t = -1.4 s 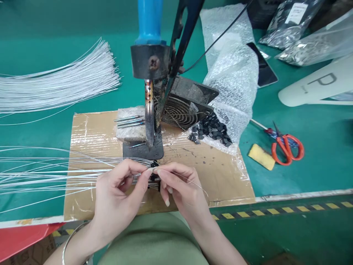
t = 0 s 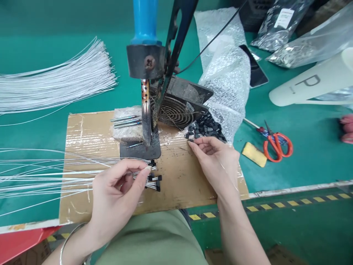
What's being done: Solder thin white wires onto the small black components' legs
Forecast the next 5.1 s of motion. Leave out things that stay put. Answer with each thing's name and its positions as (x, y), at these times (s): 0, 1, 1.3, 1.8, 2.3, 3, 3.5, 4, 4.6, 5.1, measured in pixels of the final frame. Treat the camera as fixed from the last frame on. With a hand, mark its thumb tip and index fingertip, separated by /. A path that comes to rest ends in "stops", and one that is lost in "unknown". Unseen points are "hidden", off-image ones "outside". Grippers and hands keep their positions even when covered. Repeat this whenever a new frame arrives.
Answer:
thin silver solder wire: (226, 172) (193, 188) (192, 187) (199, 200) (193, 193) (183, 177) stops
small bunch of thin white wires: (66, 174) (64, 175) (65, 175) (65, 174) (66, 171) (63, 165) stops
small black component: (190, 140) (153, 168) (152, 168) (152, 168) (150, 161) (145, 151) stops
left hand: (145, 170)/(146, 172) (146, 172)/(149, 180) (147, 173)/(149, 180) (149, 170)/(150, 177) (146, 162)/(146, 166) (142, 154)/(142, 157) stops
right hand: (190, 142)/(193, 143) (156, 168)/(153, 169) (156, 169)/(153, 169) (174, 165)/(156, 163) (174, 167)/(175, 181) (158, 160)/(165, 168) stops

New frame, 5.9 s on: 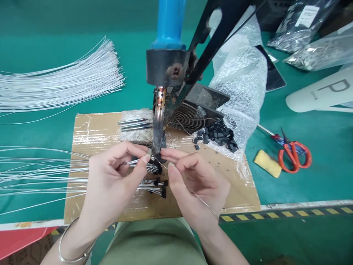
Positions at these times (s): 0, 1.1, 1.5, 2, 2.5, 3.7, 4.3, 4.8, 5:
thin silver solder wire: (192, 191) (192, 192) (192, 192) (192, 192) (192, 192) (189, 195) (187, 198) stops
right hand: (167, 167)/(175, 178) (166, 167)/(172, 178) (166, 167)/(172, 178) (166, 167)/(172, 178) (166, 166)/(172, 178) (165, 166)/(168, 177) (163, 169)/(165, 177) stops

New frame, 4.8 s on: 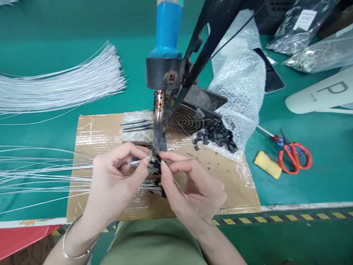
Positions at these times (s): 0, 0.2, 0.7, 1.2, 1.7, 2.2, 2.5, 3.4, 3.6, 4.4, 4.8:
thin silver solder wire: (186, 197) (186, 196) (185, 196) (185, 197) (185, 197) (223, 194) (243, 192) (245, 188) (242, 186) (237, 185) (235, 183)
small bunch of thin white wires: (67, 168) (67, 169) (68, 168) (67, 169) (67, 169) (69, 173) (69, 177) (38, 169) hidden hidden hidden
small black component: (153, 159) (154, 159) (154, 159) (154, 160) (153, 160) (154, 167) (155, 170) hidden hidden hidden hidden
small bunch of thin white wires: hidden hidden hidden hidden hidden hidden hidden hidden hidden (61, 105) (53, 98)
few small black components: hidden hidden hidden hidden (199, 138) (200, 140) (199, 143) (197, 152) stops
left hand: (148, 160)/(150, 164) (149, 160)/(151, 165) (148, 160)/(150, 165) (148, 161)/(150, 166) (149, 161)/(150, 166) (147, 167)/(148, 172) (148, 170)/(149, 176) (109, 144)/(113, 140) (80, 107)/(80, 105) (74, 101)/(80, 102) (67, 96)/(62, 87)
right hand: (164, 167)/(165, 175) (162, 169)/(164, 175) (162, 168)/(164, 174) (163, 167)/(163, 173) (161, 168)/(163, 174) (246, 155)/(211, 144) (239, 157)/(204, 150) (246, 161)/(208, 159) (241, 160)/(207, 159) (229, 156)/(204, 161) (226, 156)/(203, 161)

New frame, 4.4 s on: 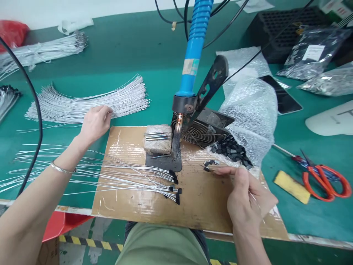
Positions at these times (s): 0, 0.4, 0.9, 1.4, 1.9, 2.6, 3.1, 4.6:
thin silver solder wire: (253, 197) (251, 196) (255, 200) (213, 210) (212, 207) (216, 205) (209, 196) (206, 193)
small bunch of thin white wires: (102, 116) (98, 111) (92, 145) (120, 183) (119, 186) (118, 176) (121, 170) (114, 172)
left hand: (111, 114)/(114, 115) (108, 110)/(105, 104) (97, 143)/(95, 146) (124, 181)/(123, 186) (127, 186)/(126, 192) (174, 188)/(170, 196) (172, 182)/(170, 190) (169, 182)/(167, 189)
right hand: (243, 167)/(219, 172) (239, 168)/(218, 173) (238, 172)/(218, 179) (175, 193)/(181, 206) (177, 194)/(183, 206) (202, 183)/(183, 192) (187, 180)/(176, 181) (180, 183)/(176, 184)

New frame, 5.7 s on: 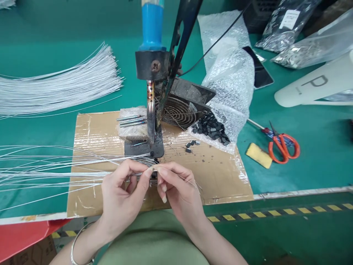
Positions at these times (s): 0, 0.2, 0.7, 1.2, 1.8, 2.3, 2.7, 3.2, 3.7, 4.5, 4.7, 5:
thin silver solder wire: (184, 180) (186, 179) (185, 179) (185, 176) (186, 173) (184, 178) (205, 181) (219, 179) (212, 176) (195, 180) (196, 180) (201, 179)
small bunch of thin white wires: (74, 174) (74, 175) (76, 174) (76, 172) (76, 172) (76, 173) (75, 175) (76, 174) (76, 173) (76, 171) (77, 169) (80, 168)
small black component: hidden hidden hidden hidden hidden hidden (188, 151) (187, 149) (186, 149) (159, 159) (156, 163) (156, 166)
left hand: (147, 169)/(148, 175) (148, 168)/(147, 173) (148, 169)/(146, 173) (147, 167)/(147, 172) (148, 169)/(148, 174) (148, 167)/(148, 172) (147, 165)/(148, 168) (146, 166)/(148, 168) (145, 166)/(147, 168) (148, 166)/(148, 168) (152, 170)/(153, 174) (154, 170)/(155, 177)
right hand: (159, 169)/(156, 171) (163, 167)/(155, 167) (157, 170)/(155, 169) (158, 168)/(155, 170) (158, 168)/(157, 171) (159, 167)/(156, 166) (176, 159)/(174, 155) (189, 150)/(189, 152) (187, 153)/(185, 148) (164, 162)/(158, 158) (161, 164)/(156, 163) (160, 168)/(157, 166)

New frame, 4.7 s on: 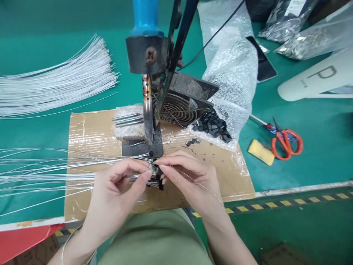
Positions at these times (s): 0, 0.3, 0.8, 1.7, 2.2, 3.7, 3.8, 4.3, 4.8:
thin silver solder wire: (199, 184) (203, 183) (200, 187) (202, 186) (194, 186) (184, 181) stops
small bunch of thin white wires: (69, 177) (72, 175) (72, 175) (72, 172) (66, 167) (66, 159) stops
small black component: (155, 166) (155, 170) (155, 171) (153, 163) (148, 155) (147, 150) stops
left hand: (151, 173)/(152, 177) (153, 173)/(154, 180) (152, 170)/(152, 177) (151, 164)/(149, 170) (148, 157)/(145, 162) (146, 150)/(144, 153) stops
right hand: (161, 167)/(155, 166) (160, 171)/(156, 169) (158, 175)/(154, 166) (183, 162)/(167, 150) (175, 162)/(175, 173) (162, 158)/(168, 169) stops

